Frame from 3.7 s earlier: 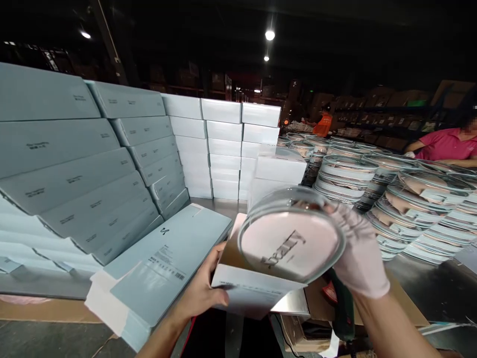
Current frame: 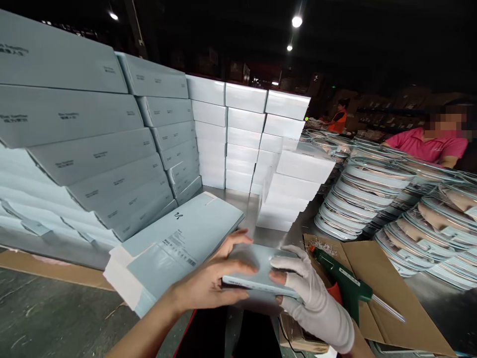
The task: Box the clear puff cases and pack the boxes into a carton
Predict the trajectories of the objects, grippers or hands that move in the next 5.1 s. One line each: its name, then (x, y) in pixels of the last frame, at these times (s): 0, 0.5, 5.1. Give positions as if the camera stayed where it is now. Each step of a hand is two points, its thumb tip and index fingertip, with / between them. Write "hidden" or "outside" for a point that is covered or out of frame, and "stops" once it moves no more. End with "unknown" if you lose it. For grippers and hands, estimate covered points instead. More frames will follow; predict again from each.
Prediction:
light blue cardboard box: (259, 278) (308, 271) (316, 145)
light blue cardboard box: (177, 244) (177, 244) (250, 349)
left hand: (246, 289)/(255, 277) (237, 259)/(236, 230) outside/(231, 323)
right hand: (278, 294)/(269, 274) (326, 330)/(317, 272) (336, 351)/(338, 294)

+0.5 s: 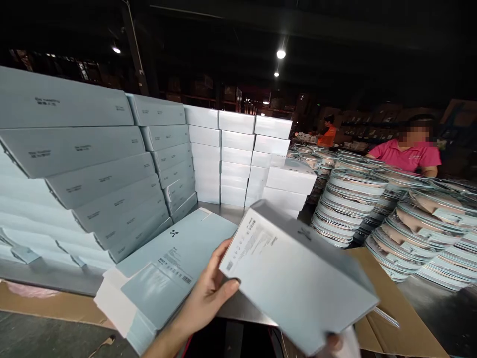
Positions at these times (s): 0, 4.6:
light blue cardboard box: (297, 276) (298, 162)
light blue cardboard box: (170, 265) outside
left hand: (231, 270)/(230, 243) outside/(227, 340)
right hand: (314, 331)/(306, 278) outside/(331, 302)

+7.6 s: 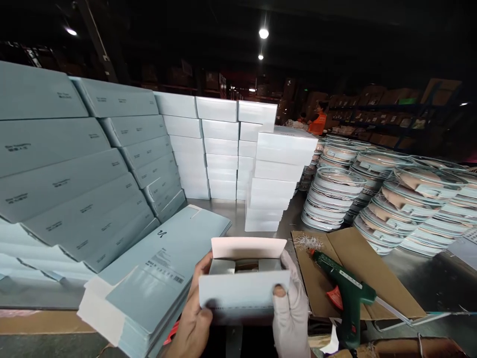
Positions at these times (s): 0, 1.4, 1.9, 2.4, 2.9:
green hot glue gun: (344, 288) hidden (319, 280) (327, 269) (327, 269)
light blue cardboard box: (244, 288) (262, 277) (254, 281) (249, 280) (247, 281)
left hand: (203, 289)/(219, 271) (254, 284)/(256, 257) (244, 281)/(244, 258) (227, 298)/(238, 266) (229, 293)/(221, 267)

